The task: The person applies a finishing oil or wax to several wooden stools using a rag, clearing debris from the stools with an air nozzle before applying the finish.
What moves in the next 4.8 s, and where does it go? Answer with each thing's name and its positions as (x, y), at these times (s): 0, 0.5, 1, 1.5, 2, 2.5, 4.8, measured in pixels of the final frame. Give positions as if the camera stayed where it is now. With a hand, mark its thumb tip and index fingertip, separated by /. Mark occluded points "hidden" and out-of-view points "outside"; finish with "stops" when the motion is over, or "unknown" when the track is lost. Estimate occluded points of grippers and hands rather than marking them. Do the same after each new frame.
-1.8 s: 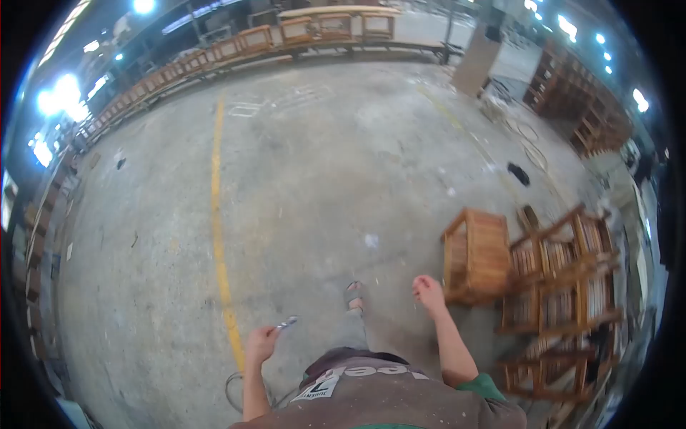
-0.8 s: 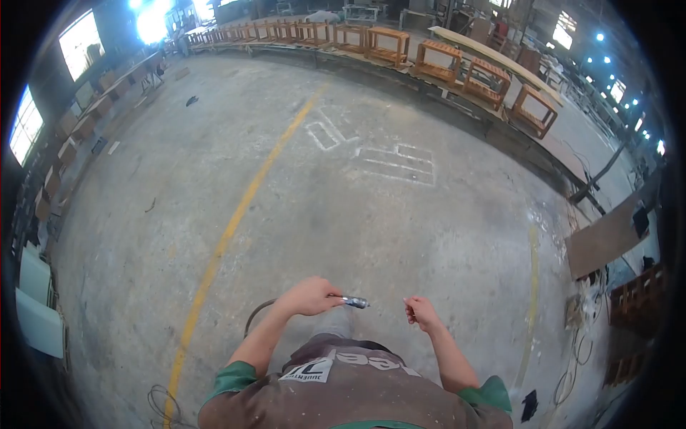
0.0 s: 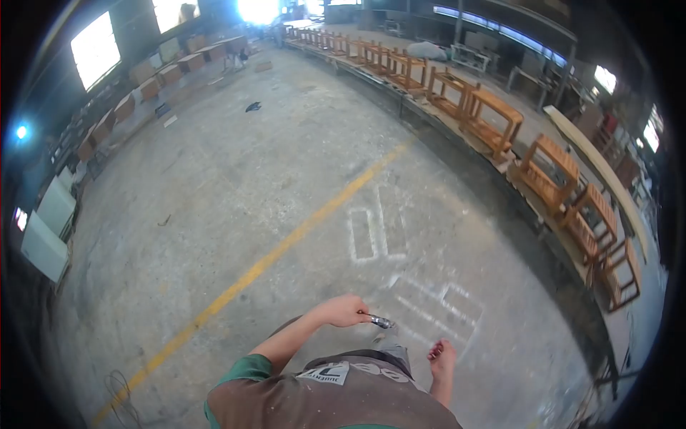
metal air nozzle with hose: (379, 321) (402, 161) (423, 105) (416, 79) (428, 55) (438, 64) hidden
left hand: (371, 320)/(364, 318) (395, 159)/(391, 164) (420, 103)/(417, 106) (412, 77)/(410, 79) (425, 54)/(423, 54) (436, 62)/(435, 63) unknown
right hand: (444, 338)/(440, 343) (449, 177)/(448, 180) (451, 116)/(450, 118) (430, 84)/(431, 85) (443, 74)/(447, 73) (438, 74)/(440, 72) unknown

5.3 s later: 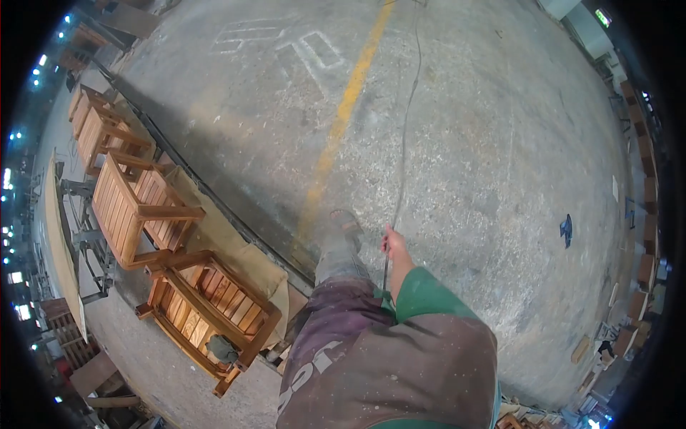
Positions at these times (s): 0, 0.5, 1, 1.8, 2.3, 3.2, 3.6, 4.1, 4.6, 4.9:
metal air nozzle with hose: (394, 218) (388, 216) (381, 213) outside (228, 410) (222, 393) (220, 386) (190, 377) (142, 329) (155, 351)
dark green rag: (223, 349) (223, 349) (223, 349) (216, 355) (221, 400) (239, 347) (232, 354) (208, 347) (177, 325) (189, 330)
right hand: (390, 216)/(385, 223) (470, 218)/(476, 212) (421, 191)/(430, 181) (218, 360)/(212, 363) (219, 401)/(217, 404) (230, 353)/(227, 357) (220, 354)/(220, 359) (202, 344)/(197, 347) (166, 321)/(166, 324) (186, 326)/(181, 330)

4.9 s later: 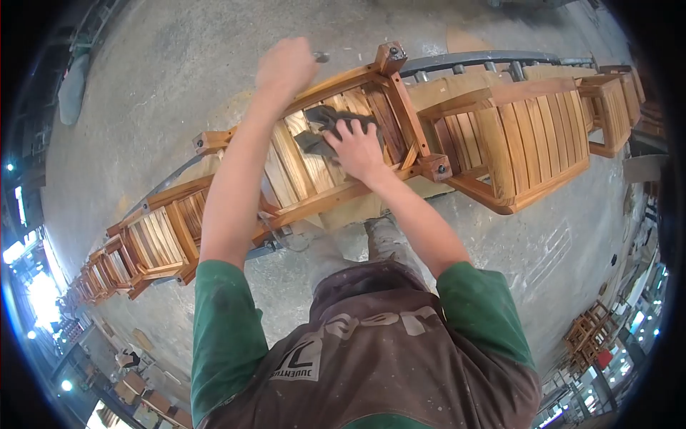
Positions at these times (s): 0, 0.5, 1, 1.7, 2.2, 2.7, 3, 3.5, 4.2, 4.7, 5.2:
metal air nozzle with hose: (319, 57) (307, 72) (337, 76) (365, 126) (387, 171) (428, 222) (401, 240) (352, 199) (231, 269) (208, 280) (204, 186)
dark green rag: (330, 131) (358, 51) (366, 52) (379, 99) (388, 142) (399, 207) (411, 213) (365, 170) (274, 209) (209, 255) (230, 186)
left hand: (313, 60)/(307, 59) (293, 78)/(291, 84) (326, 79)/(321, 79) (352, 78)/(346, 76) (375, 187)/(375, 185) (429, 243)/(425, 235) (401, 257)/(397, 250) (348, 214)/(347, 217) (227, 279)/(227, 281) (205, 287)/(204, 284) (199, 195)/(199, 193)
right hand: (339, 146)/(336, 124) (367, 44)/(384, 36) (380, 70)/(397, 61) (375, 97)/(375, 87) (392, 131)/(380, 119) (427, 178)/(425, 163) (410, 167)/(413, 158) (389, 156)/(377, 140) (290, 210)/(281, 201) (221, 242)/(223, 233) (276, 145)/(267, 139)

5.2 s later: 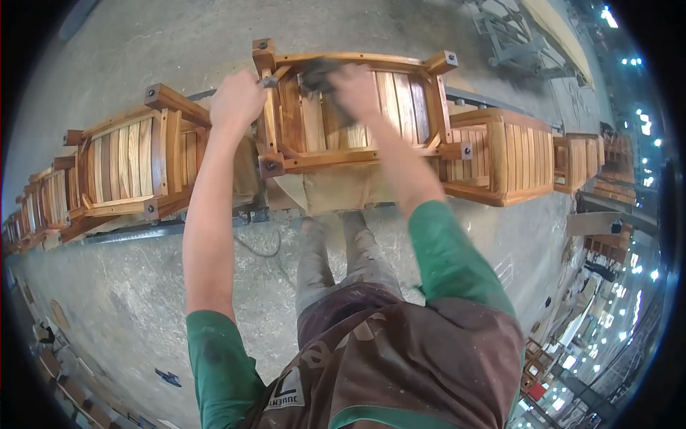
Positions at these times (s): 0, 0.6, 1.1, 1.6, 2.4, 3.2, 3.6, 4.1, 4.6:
metal air nozzle with hose: (268, 82) (322, 111) (317, 213) hidden hidden (312, 201) (312, 201) hidden hidden
dark green rag: (324, 84) (367, 129) (394, 181) hidden hidden (242, 139) (254, 120) hidden hidden
left hand: (259, 87)/(252, 90) (310, 106)/(305, 106) (315, 219)/(314, 221) (315, 162)/(315, 160) (321, 169)/(315, 164) (316, 209)/(321, 214) (316, 212)/(319, 216) (318, 180)/(313, 178) (346, 144)/(341, 140)
right hand: (340, 87)/(335, 78) (387, 133)/(389, 123) (402, 182)/(400, 167) (331, 130)/(331, 119) (347, 93)/(348, 84) (275, 153)/(271, 143) (262, 132)/(260, 121) (372, 105)/(377, 96) (406, 109)/(411, 103)

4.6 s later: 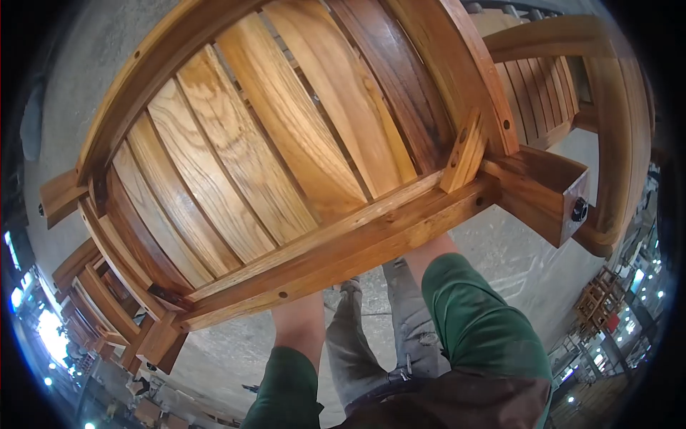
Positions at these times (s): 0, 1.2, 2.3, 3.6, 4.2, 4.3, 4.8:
metal air nozzle with hose: hidden hidden (278, 320) (551, 418) (611, 314) (626, 323) hidden
left hand: (301, 163)/(292, 157) (303, 175)/(298, 166) (276, 331)/(281, 334) (562, 414)/(542, 428) (600, 340)/(582, 344) (620, 340)/(607, 343) unknown
right hand: (386, 47)/(391, 32) (370, 129)/(367, 111) (291, 146)/(298, 129) unknown

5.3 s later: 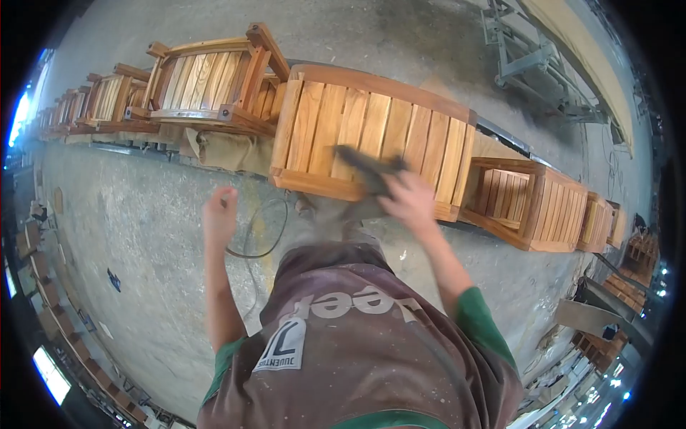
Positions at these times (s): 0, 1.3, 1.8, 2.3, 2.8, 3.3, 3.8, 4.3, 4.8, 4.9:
metal air nozzle with hose: hidden (248, 214) (260, 224) (244, 220) (247, 208) (239, 205) (232, 215) (253, 159) (266, 117) (273, 113)
dark green rag: (372, 177) (423, 207) (472, 121) (423, 140) (386, 152) (306, 182) (379, 178) (435, 176) (475, 176) (475, 143)
left hand: (233, 194)/(231, 190) (265, 187)/(261, 176) (268, 185)/(256, 180) (254, 186)/(246, 180) (265, 177)/(259, 171) (269, 180)/(265, 181) (245, 190)/(247, 188) (275, 105)/(267, 116) (290, 61)/(287, 81) (293, 53)/(292, 75)
right hand: (386, 197)/(388, 176) (425, 201)/(422, 202) (471, 133)/(470, 127) (429, 142)/(425, 142) (427, 208)/(429, 202) (305, 202)/(313, 195) (294, 179)/(293, 173) (347, 182)/(350, 174) (481, 189)/(475, 179) (483, 154)/(476, 149)

